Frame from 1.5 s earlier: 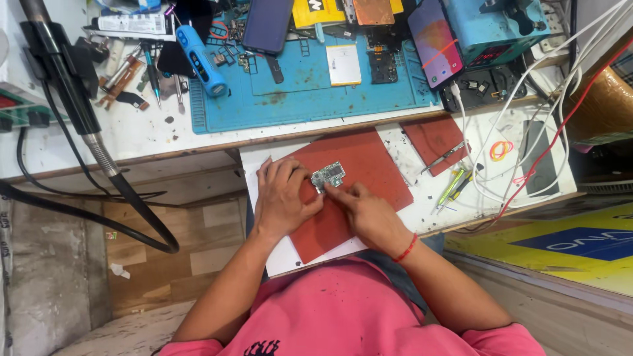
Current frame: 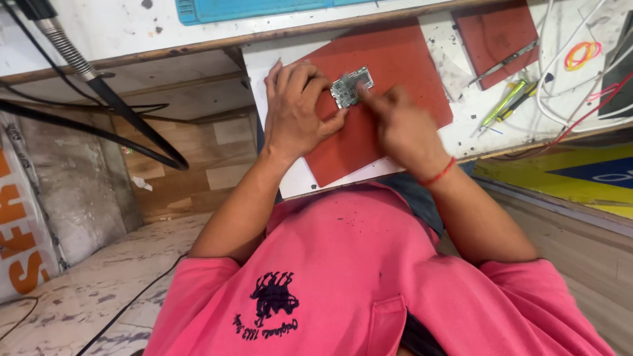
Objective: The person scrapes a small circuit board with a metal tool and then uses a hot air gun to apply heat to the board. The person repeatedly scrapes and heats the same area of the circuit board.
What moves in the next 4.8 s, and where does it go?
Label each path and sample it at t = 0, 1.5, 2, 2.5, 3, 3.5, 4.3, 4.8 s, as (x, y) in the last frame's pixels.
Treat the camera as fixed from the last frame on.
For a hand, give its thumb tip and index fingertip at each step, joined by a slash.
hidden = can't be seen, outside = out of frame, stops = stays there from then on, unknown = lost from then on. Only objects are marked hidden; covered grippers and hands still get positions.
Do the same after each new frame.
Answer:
black hot air gun with hose: (38, 10) hidden (314, 112) (295, 139) (287, 115) (291, 108) (295, 129) (294, 125)
purple and green toothbrush: (360, 93) (407, 94) (438, 88) stops
right hand: (378, 112)/(356, 85) (409, 112)/(422, 75) (364, 125)/(385, 75) (332, 151)/(346, 116) (374, 98)/(380, 64) (372, 98)/(377, 66) (370, 97)/(364, 65) (380, 84)/(373, 62)

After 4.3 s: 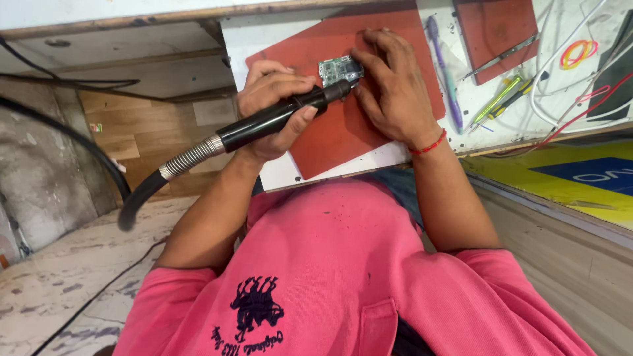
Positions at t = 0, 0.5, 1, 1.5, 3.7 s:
small green circuit board: (340, 71) (345, 66) (345, 69) (345, 71) (323, 69)
black hot air gun with hose: (275, 118) (273, 113) (274, 110) (261, 96) outside
left hand: (313, 103)/(305, 77) (316, 104)/(308, 82) (316, 106)/(308, 78) (308, 93)/(296, 67) outside
right hand: (360, 86)/(355, 49) (371, 72)/(365, 46) (370, 74)/(361, 45) (367, 76)/(362, 48) (342, 135)/(358, 99)

